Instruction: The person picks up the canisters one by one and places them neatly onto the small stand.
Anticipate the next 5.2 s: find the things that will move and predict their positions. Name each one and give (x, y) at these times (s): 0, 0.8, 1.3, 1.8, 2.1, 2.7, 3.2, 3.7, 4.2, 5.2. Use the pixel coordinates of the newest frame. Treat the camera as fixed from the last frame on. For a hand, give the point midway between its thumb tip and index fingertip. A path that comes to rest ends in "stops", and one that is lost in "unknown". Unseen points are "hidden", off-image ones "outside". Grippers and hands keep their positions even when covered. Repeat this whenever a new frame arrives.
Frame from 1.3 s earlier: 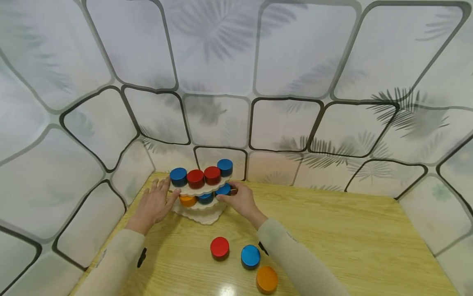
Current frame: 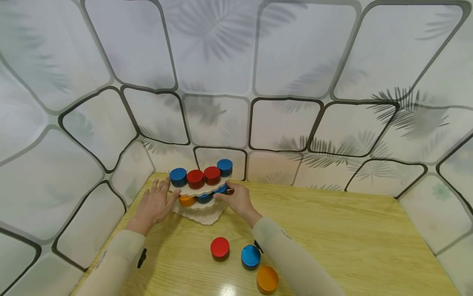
blue round canister: (251, 257) (251, 257) (251, 257) (251, 257) (251, 257) (251, 257) (251, 257) (249, 258) (250, 249) (235, 215)
right hand: (218, 188) (222, 190) (241, 203) (256, 223) (258, 236) (258, 246) (254, 250) (249, 254) (247, 246) (232, 214)

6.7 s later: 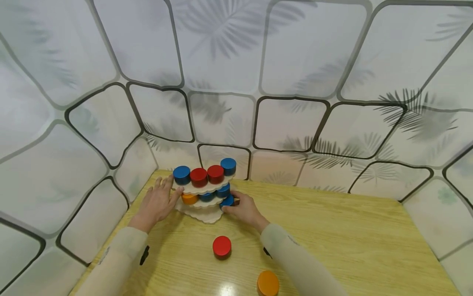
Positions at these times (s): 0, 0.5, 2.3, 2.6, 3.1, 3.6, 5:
red round canister: (222, 247) (222, 247) (222, 247) (222, 247) (222, 248) (220, 238) (214, 216)
right hand: (225, 199) (225, 199) (227, 233) (226, 241) (223, 246) (219, 238) (214, 215)

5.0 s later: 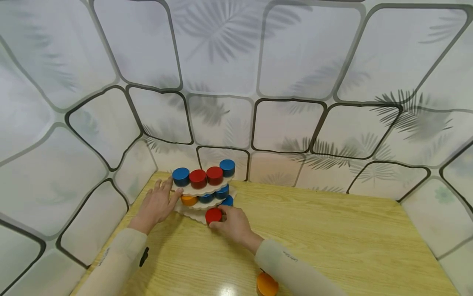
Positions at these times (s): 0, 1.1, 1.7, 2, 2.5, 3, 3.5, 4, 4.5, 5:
right hand: (213, 216) (214, 212) (214, 211) (219, 214) (233, 232) (244, 254) (254, 271) (260, 278) (262, 279) (258, 279)

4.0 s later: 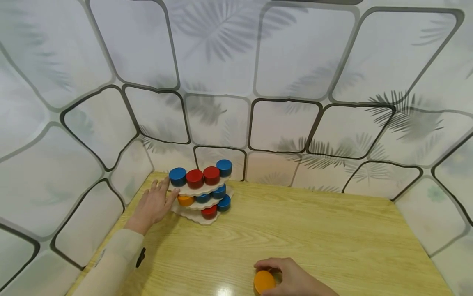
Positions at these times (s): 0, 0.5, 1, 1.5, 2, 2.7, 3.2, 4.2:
orange round canister: (264, 283) (264, 283) (260, 280) (243, 263) (215, 253) (203, 238) (198, 231) (193, 225)
right hand: (256, 277) (259, 278) (255, 278) (238, 261) (211, 252) (199, 238) (195, 229) (192, 224)

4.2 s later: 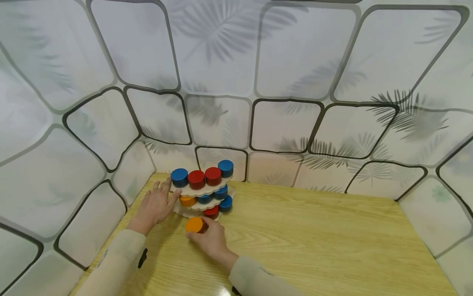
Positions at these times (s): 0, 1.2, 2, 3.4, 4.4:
orange round canister: (195, 225) (194, 221) (194, 221) (193, 216) hidden

